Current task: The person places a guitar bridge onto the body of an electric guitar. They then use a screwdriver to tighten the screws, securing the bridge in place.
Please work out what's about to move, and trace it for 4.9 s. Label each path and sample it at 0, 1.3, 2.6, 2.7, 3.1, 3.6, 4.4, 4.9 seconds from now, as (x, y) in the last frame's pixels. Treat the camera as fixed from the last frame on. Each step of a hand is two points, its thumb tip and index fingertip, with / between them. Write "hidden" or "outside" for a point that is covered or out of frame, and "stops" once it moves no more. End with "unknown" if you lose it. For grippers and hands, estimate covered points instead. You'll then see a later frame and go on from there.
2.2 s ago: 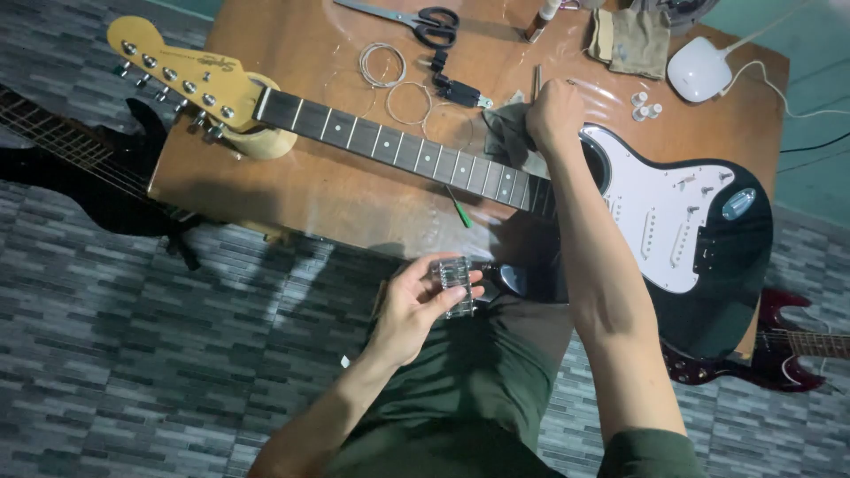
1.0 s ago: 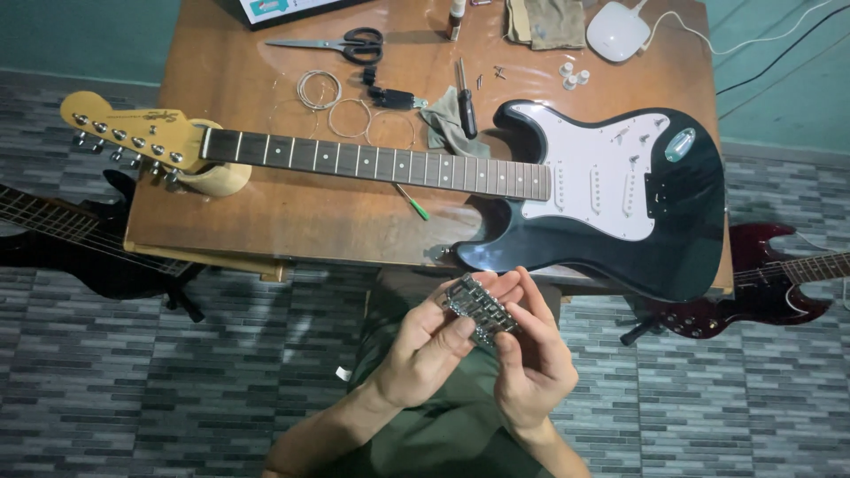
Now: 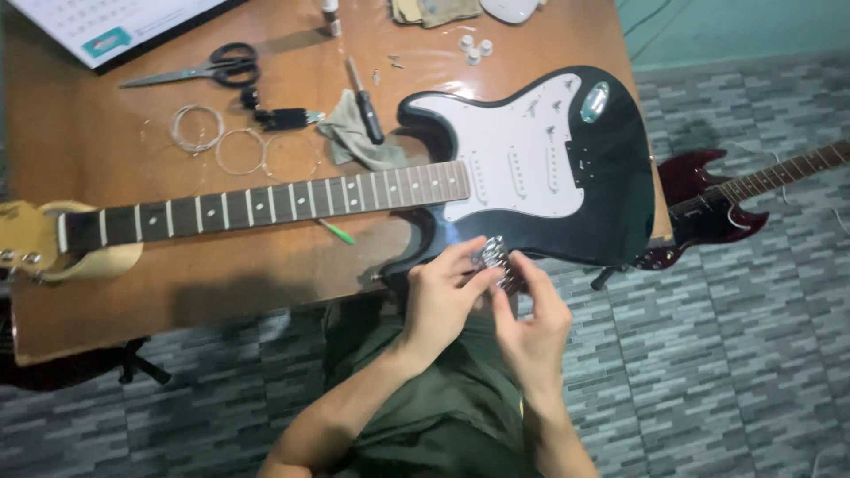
chrome guitar bridge: (495, 263) (584, 158) stops
left hand: (502, 273)/(486, 241) (566, 191)/(580, 120) (573, 186)/(573, 115) (569, 186)/(574, 115) stops
right hand: (497, 285)/(515, 255) (579, 175)/(593, 155) (590, 172)/(597, 153) (596, 175)/(600, 149) (598, 175)/(603, 153) stops

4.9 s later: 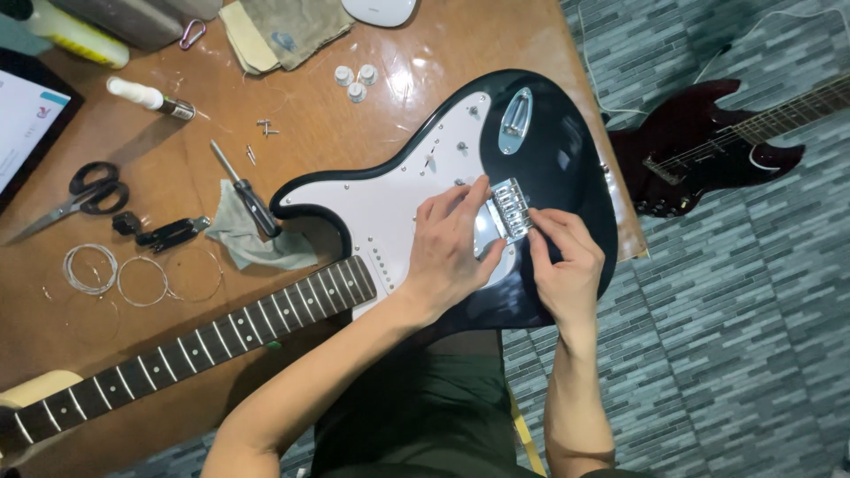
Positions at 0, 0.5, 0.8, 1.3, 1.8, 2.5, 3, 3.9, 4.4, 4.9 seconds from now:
small metal screw: hidden hidden hidden hidden hidden hidden (549, 210) (532, 192) (531, 193) hidden
left hand: (498, 240)/(484, 176) (500, 242)/(481, 176) (495, 245)/(477, 190) (343, 319)/(340, 323) (171, 328)/(181, 330) (403, 278)/(395, 261) (522, 244)/(508, 174) (522, 237)/(514, 175) stops
right hand: (531, 228)/(529, 211) (533, 233)/(531, 209) (539, 232)/(548, 209) (361, 168)/(353, 155) (268, 120)/(273, 122) (453, 217)/(469, 200) (554, 210)/(557, 213) (536, 192)/(535, 192) (533, 195)/(530, 191) (554, 198)/(547, 190)

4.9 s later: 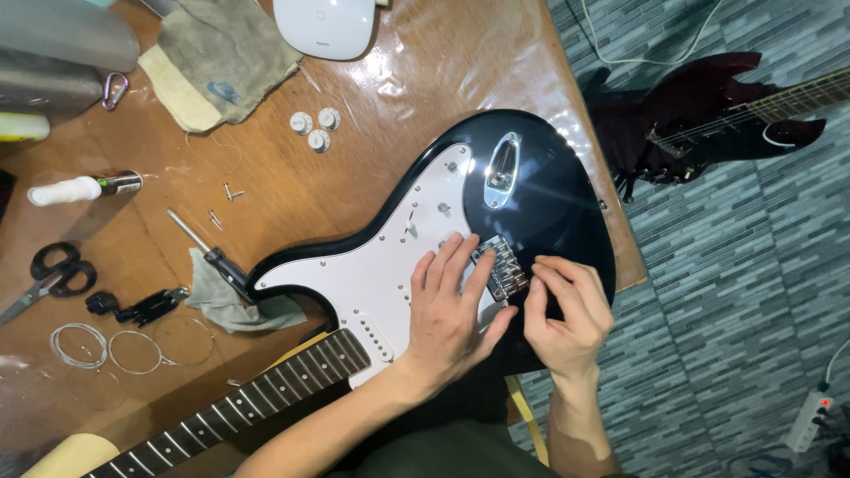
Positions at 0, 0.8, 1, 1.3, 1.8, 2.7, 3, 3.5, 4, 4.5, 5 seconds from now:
black-handled screwdriver: (214, 256) (207, 230) (188, 244) (263, 359) (525, 365) (608, 308) (608, 313) (597, 314) (560, 325) (568, 315) (566, 314)
left hand: (513, 304)/(492, 251) (265, 469)/(256, 471) (149, 428)/(145, 413) (265, 330)/(280, 320) (500, 353)/(495, 330) (507, 269)/(513, 261) (507, 270)/(508, 262) (510, 270)/(511, 268) (511, 273)/(511, 265) (515, 298)/(504, 241) (513, 294)/(498, 242)
right hand: (540, 273)/(532, 266) (234, 247)/(237, 257) (215, 276)/(215, 262) (283, 397)/(269, 371) (547, 367)/(566, 332) (609, 298)/(643, 295) (606, 303)/(641, 299) (591, 301)/(628, 298) (553, 313)/(612, 289) (566, 311)/(596, 299) (561, 324)/(583, 296)

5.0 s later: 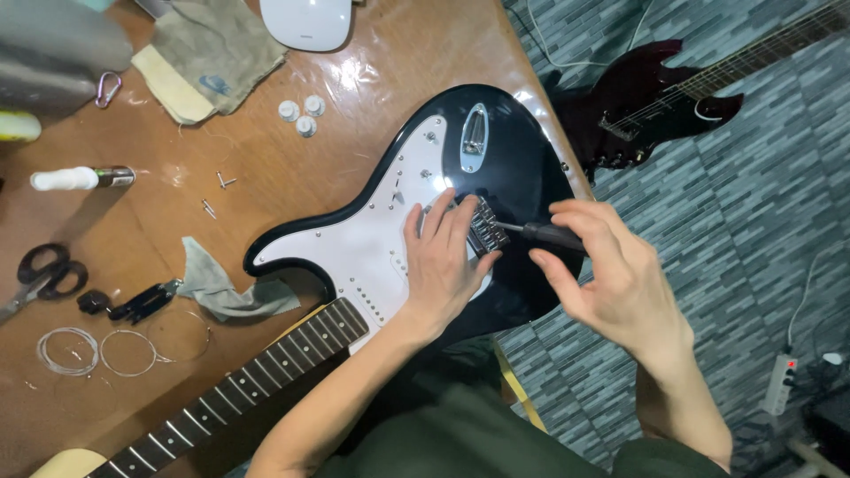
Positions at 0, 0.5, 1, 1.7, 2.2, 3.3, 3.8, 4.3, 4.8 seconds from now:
black-handled screwdriver: (538, 232) (531, 228) (532, 227) (532, 227) (531, 225) (529, 227) (524, 222) (523, 223) (517, 224)
right hand: (535, 249)/(550, 218) (537, 244)/(541, 224) (552, 242)/(539, 217) (555, 247)/(544, 218) (554, 244)/(546, 218) (563, 253)/(536, 219) (537, 242)/(548, 235) (536, 244)/(563, 253) (590, 260)/(544, 256)

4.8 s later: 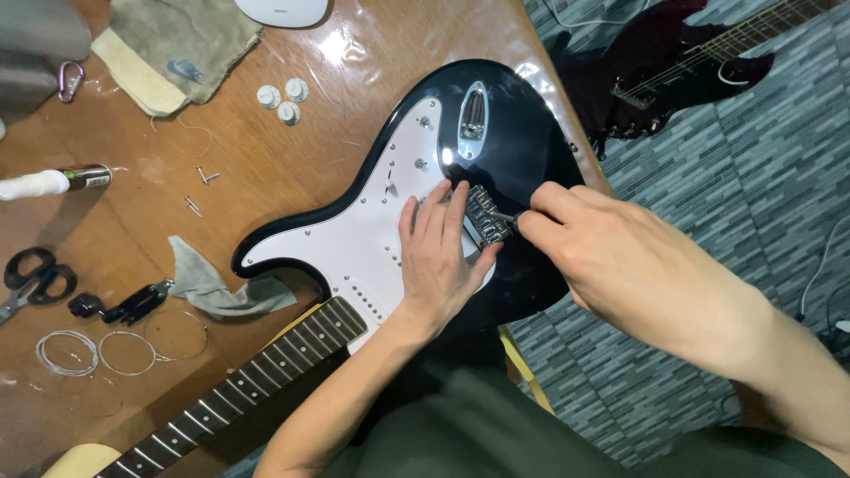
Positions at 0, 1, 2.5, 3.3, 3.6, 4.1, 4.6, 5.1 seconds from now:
black-handled screwdriver: (518, 220) (511, 218) hidden (491, 223) (491, 223) (492, 223) (500, 208) (507, 195)
left hand: (495, 241)/(464, 188) (490, 243)/(483, 208) (494, 245)/(486, 213) (493, 245)/(485, 211) (492, 247)/(480, 206) stops
right hand: (599, 259)/(548, 255) (567, 232)/(561, 251) (542, 232)/(529, 226) (537, 225)/(538, 223) (537, 230)/(519, 225) (556, 241)/(512, 204) (503, 202)/(534, 197) (518, 202)/(518, 190)

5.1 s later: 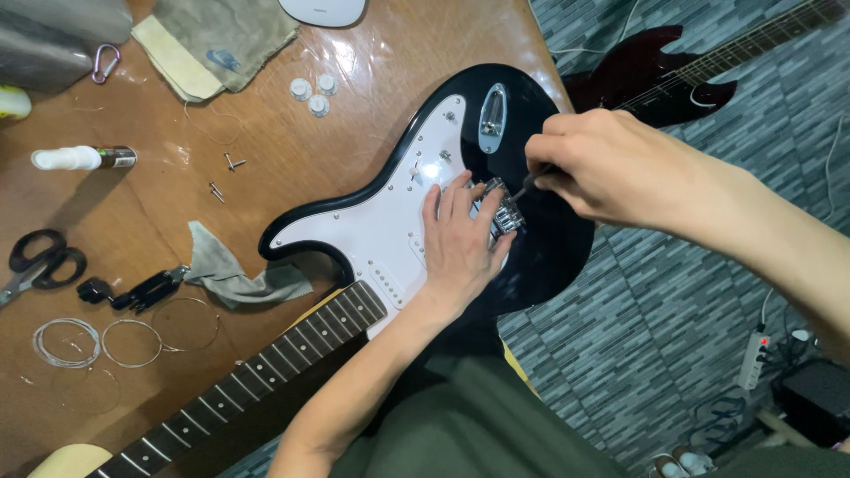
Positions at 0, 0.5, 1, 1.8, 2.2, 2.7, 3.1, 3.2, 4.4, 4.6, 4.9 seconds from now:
black-handled screwdriver: (533, 178) (535, 187) (534, 192) (533, 206) (527, 208) (531, 207) (538, 207) (547, 204) (545, 207) (539, 207) (543, 202)
left hand: (507, 234)/(498, 192) (507, 234)/(495, 191) (509, 233)/(492, 187) (510, 230)/(493, 189) (510, 232)/(493, 190) (509, 230)/(488, 188) stops
right hand: (543, 184)/(543, 174) (535, 199)/(555, 184) (545, 195)/(566, 191) (524, 222)/(567, 209) (530, 210)/(576, 221) (530, 223)/(570, 222) (544, 223)/(573, 221) (546, 219)/(584, 218) (544, 232)/(595, 220) (617, 240)/(574, 228) (572, 224)/(560, 191)

